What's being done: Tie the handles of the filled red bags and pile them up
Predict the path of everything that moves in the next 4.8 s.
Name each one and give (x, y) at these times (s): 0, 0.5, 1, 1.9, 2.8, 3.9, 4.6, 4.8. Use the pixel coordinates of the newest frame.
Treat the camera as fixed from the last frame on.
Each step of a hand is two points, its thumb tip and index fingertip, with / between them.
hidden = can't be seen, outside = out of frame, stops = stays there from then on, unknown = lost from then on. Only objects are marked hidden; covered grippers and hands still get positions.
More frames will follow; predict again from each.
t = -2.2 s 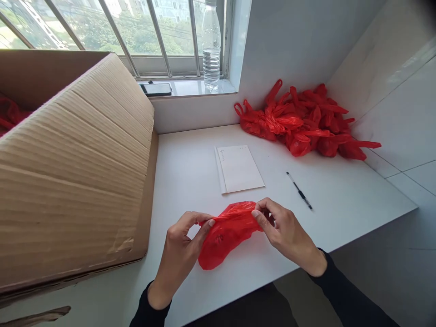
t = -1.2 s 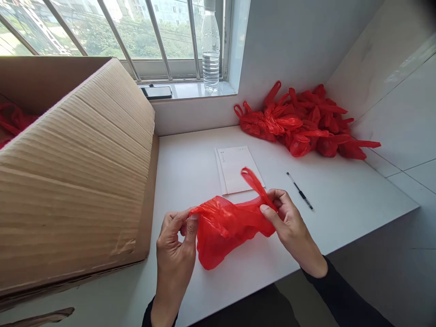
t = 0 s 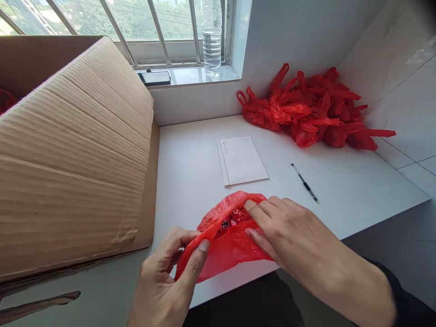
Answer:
red plastic bag with filling: (228, 238) (224, 253) (226, 251) (232, 250) (247, 241) (267, 248) (272, 230) (267, 226)
left hand: (210, 245)/(208, 243) (198, 234)/(202, 232) (202, 232)/(209, 231) (206, 222)/(218, 229) (219, 219)/(231, 224) (259, 216)/(275, 237) (269, 200)/(264, 243) (267, 195)/(268, 239)

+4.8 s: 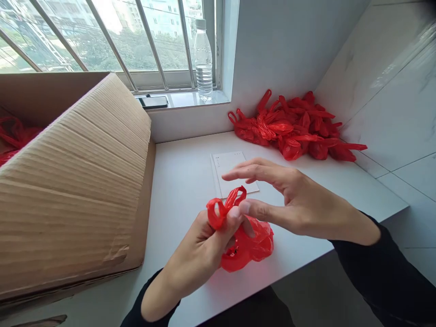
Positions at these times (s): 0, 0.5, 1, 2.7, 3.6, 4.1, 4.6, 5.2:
red plastic bag with filling: (245, 238) (235, 241) (240, 237) (49, 150) hidden hidden hidden hidden
red plastic bag with filling: (249, 131) (249, 131) (249, 131) (249, 131) (249, 131) (247, 131) (236, 171) (224, 233)
left hand: (246, 210)/(247, 250) (233, 227)/(241, 222) (216, 227)/(226, 200) (80, 135)/(72, 129) unknown
right hand: (241, 208)/(225, 188) (233, 199)/(220, 197) (241, 198)/(239, 203) unknown

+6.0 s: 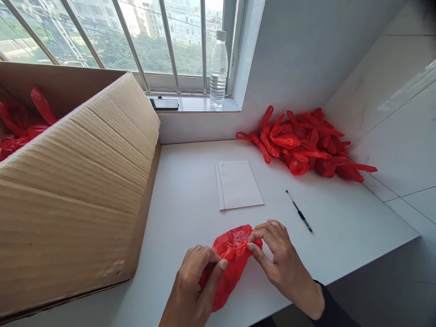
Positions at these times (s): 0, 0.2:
left hand: (220, 260)/(218, 277) (213, 259)/(214, 269)
right hand: (253, 244)/(252, 247) (257, 241)/(255, 236)

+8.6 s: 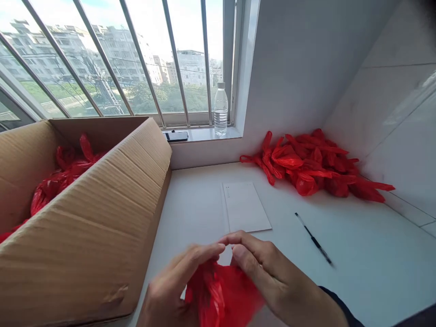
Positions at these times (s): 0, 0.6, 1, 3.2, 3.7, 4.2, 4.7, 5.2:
red plastic bag with filling: (225, 292) (238, 300) (241, 294) hidden hidden hidden hidden hidden
red plastic bag with filling: (262, 167) (262, 167) (262, 167) (262, 167) (262, 161) (265, 210) (244, 248) (233, 269)
left hand: (222, 279)/(230, 256) (202, 284)/(212, 252) (218, 313)/(217, 265) unknown
right hand: (232, 249)/(216, 245) (250, 249)/(248, 257) (276, 251)/(265, 255) (261, 180)/(261, 178) (263, 158)/(266, 157) (295, 187)/(284, 194) (274, 239)/(265, 241) (263, 243)/(255, 245)

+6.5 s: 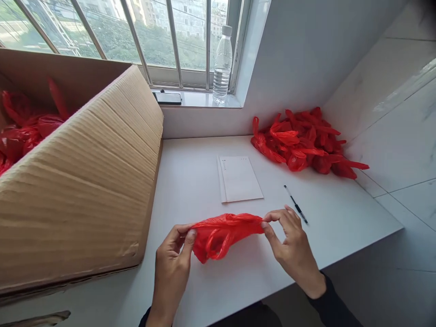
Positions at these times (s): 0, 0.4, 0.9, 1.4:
red plastic bag with filling: (221, 234) (234, 241) (230, 240) (238, 234)
left hand: (197, 230)/(201, 229) (220, 236)/(228, 235) (201, 226)/(203, 226) (215, 225)/(221, 223)
right hand: (264, 226)/(264, 228) (249, 238)/(249, 241) (261, 228)/(259, 228) (267, 220)/(265, 225)

